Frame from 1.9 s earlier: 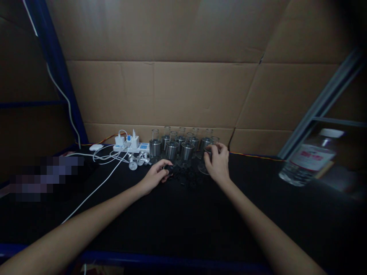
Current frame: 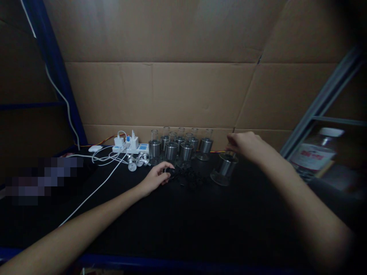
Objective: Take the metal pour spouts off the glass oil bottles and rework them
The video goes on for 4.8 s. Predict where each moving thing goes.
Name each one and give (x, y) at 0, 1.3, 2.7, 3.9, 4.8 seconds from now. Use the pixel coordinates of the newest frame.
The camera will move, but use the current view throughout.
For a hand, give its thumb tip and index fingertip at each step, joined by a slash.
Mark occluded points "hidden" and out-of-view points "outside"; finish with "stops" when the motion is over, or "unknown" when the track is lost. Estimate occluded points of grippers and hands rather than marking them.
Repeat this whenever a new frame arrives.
glass oil bottle with steel sleeve: (226, 166) (174, 192) (171, 181) stops
metal pour spout with black lever: (169, 172) (157, 162) (173, 144) (179, 149) (177, 151)
left hand: (171, 174)/(173, 170) (164, 163)/(159, 154) (176, 152)/(187, 138) (182, 159)/(189, 147) (178, 146)/(182, 138)
right hand: (228, 147)/(232, 145) (174, 175)/(179, 157) (173, 166)/(171, 164) (174, 166)/(172, 164) (174, 166)/(170, 162)

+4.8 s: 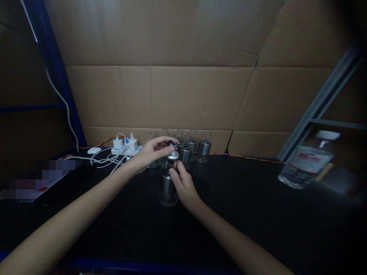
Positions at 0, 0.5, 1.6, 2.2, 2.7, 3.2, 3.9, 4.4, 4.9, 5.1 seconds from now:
left hand: (174, 149)/(178, 141) (173, 150)/(180, 152) (173, 152)/(179, 154) (173, 151)/(178, 155) (169, 153)/(175, 154) (174, 156)/(176, 155) (173, 155)/(176, 156) (174, 156)/(176, 155) (164, 166)/(173, 166) (162, 166)/(172, 163)
right hand: (170, 169)/(167, 164) (170, 169)/(167, 159) (170, 171)/(168, 160) (167, 176)/(168, 160) (165, 177)/(165, 163) (166, 177)/(165, 162) (165, 177)/(165, 160) (160, 185)/(166, 159) (160, 191)/(165, 167) (162, 187)/(167, 167)

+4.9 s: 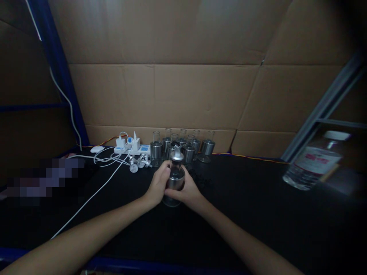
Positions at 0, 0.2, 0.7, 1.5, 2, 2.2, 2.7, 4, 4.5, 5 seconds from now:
glass oil bottle with steel sleeve: (174, 184) (176, 183) (177, 183) (216, 156) (232, 159) (232, 161) (229, 155) hidden hidden hidden
metal pour spout with black lever: (177, 154) (180, 154) (182, 156) (231, 136) (240, 137) (242, 138) (238, 135) hidden hidden hidden
left hand: (170, 166)/(178, 166) (168, 166)/(177, 163) (169, 167)/(178, 163) (183, 182)/(189, 175) (184, 192)/(190, 183) (185, 193)/(190, 184) (185, 195)/(191, 185) (185, 195)/(191, 185) (185, 193)/(192, 184) (184, 188)/(190, 181)
right hand: (165, 191)/(171, 167) (167, 188)/(173, 167) (168, 187)/(174, 169) (203, 155)/(222, 144) (220, 156)/(239, 152) (222, 157)/(240, 155) (227, 161)/(238, 158) unknown

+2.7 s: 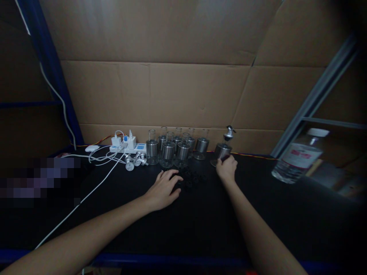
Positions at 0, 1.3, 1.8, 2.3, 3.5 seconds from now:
glass oil bottle with steel sleeve: (222, 152) hidden hidden hidden (214, 146)
metal pour spout with black lever: (229, 133) hidden hidden hidden (218, 128)
left hand: (180, 190)/(185, 181) (180, 190)/(185, 181) (180, 189)/(186, 180) (178, 184)/(184, 177) (168, 166)/(171, 166)

